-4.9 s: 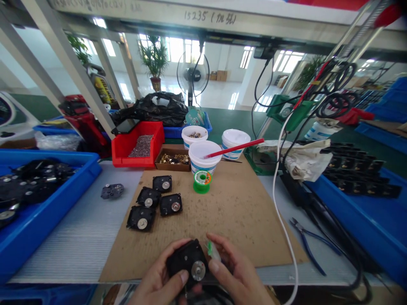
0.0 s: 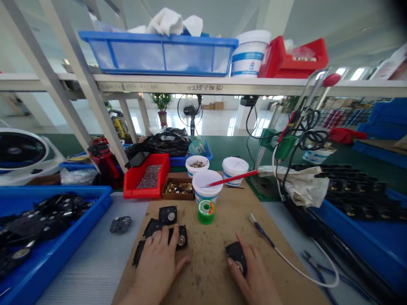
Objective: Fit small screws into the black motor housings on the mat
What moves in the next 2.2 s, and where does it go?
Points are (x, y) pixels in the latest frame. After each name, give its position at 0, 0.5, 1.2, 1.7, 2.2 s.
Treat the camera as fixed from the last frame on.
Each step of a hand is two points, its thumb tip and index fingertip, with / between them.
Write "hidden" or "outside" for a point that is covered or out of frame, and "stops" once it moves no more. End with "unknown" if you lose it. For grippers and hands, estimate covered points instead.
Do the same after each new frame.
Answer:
black motor housing with silver disc: (178, 237) (218, 267) (223, 270) (227, 265) (232, 269)
black motor housing with silver disc: (153, 227) (153, 227) hidden hidden (208, 268)
black motor housing with silver disc: (168, 214) (168, 214) (169, 215) (189, 247) (177, 239)
left hand: (182, 254)/(178, 226) (205, 287)/(220, 253) (174, 225)/(164, 206) (180, 259)/(195, 237) (195, 286)/(216, 249)
right hand: (235, 259)/(236, 235) (244, 276)/(244, 239) (224, 289)/(216, 244) (222, 293)/(222, 246) (231, 297)/(224, 247)

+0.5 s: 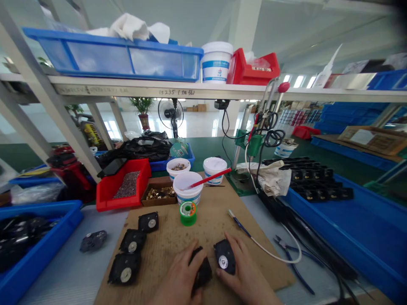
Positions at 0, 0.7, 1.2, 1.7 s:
black motor housing with silver disc: (201, 268) (206, 269) (209, 264) (215, 266)
black motor housing with silver disc: (133, 241) hidden hidden (192, 271)
black motor housing with silver disc: (148, 222) (149, 224) (170, 253) (156, 247)
left hand: (187, 290)/(202, 253) (154, 233)/(143, 215) (160, 268)/(177, 242) (176, 292)/(197, 250)
right hand: (225, 271)/(225, 236) (206, 289)/(198, 245) (204, 293)/(204, 246) (212, 295)/(205, 247)

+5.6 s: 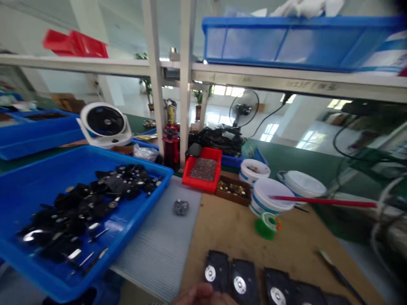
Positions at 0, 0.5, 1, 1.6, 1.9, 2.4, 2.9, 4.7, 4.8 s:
handful of small screws: hidden hidden hidden (193, 295) (192, 296) (192, 294) (193, 304) outside outside

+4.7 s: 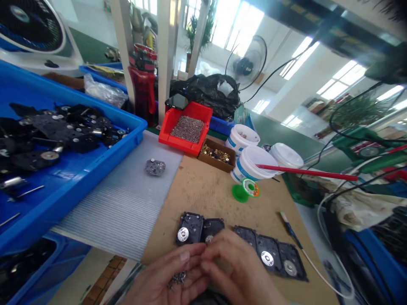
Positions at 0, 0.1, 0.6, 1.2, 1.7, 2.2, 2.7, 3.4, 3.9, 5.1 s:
handful of small screws: (178, 278) (187, 281) (196, 275) (195, 271) (194, 266) (194, 266) (197, 271) (200, 271) hidden (245, 274)
left hand: (190, 252)/(203, 248) (195, 253)/(207, 248) (202, 253)/(212, 243) (202, 246)/(212, 242) (198, 241)/(218, 248) (200, 241)/(214, 245) (200, 244)/(215, 244) (205, 247)/(215, 244) (239, 273)/(243, 255) (251, 250)/(256, 248)
right hand: (208, 249)/(205, 258) (217, 226)/(213, 231) (213, 222)/(210, 227) (211, 227)/(210, 233) (202, 277)/(195, 283) (219, 240)/(218, 251) (226, 223)/(222, 230) (222, 259)/(213, 250) (252, 243)/(253, 251) (254, 245)/(245, 237)

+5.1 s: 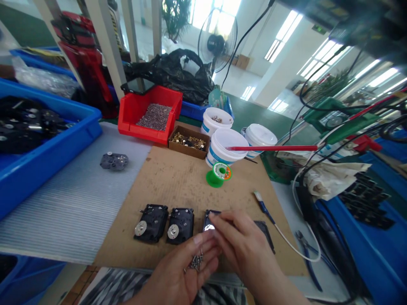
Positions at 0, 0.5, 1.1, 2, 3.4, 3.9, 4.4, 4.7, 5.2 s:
handful of small screws: (195, 262) (197, 269) (200, 263) (200, 261) (232, 260) (226, 259) (230, 264) (234, 267) (234, 275)
left hand: (202, 237)/(214, 233) (203, 243)/(215, 237) (211, 239)/(217, 235) (197, 229)/(222, 236) (240, 238)/(241, 237) (223, 239)/(234, 236) unknown
right hand: (215, 230)/(207, 223) (217, 243)/(210, 249) (225, 213)/(220, 220) (226, 233)/(219, 220) (235, 217)/(236, 222) (231, 226)/(233, 228) (242, 227)/(238, 226) (253, 264)/(242, 259) (258, 268)/(245, 273)

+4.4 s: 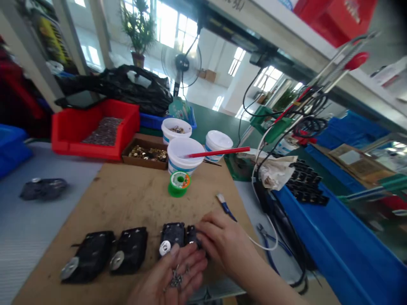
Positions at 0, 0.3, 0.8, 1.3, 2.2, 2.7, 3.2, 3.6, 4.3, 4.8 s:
handful of small screws: (177, 285) (177, 289) (178, 297) (179, 292) (179, 284) (177, 281) (192, 300) (207, 279) (208, 277) (207, 274)
right hand: (195, 239)/(191, 238) (192, 280)/(186, 276) (196, 282)/(192, 290) (202, 282)/(200, 286) (206, 230)/(203, 240) (206, 231)/(201, 234) (210, 289)/(207, 296) (217, 226)/(213, 229) (213, 230)/(213, 236) (217, 227)/(212, 230)

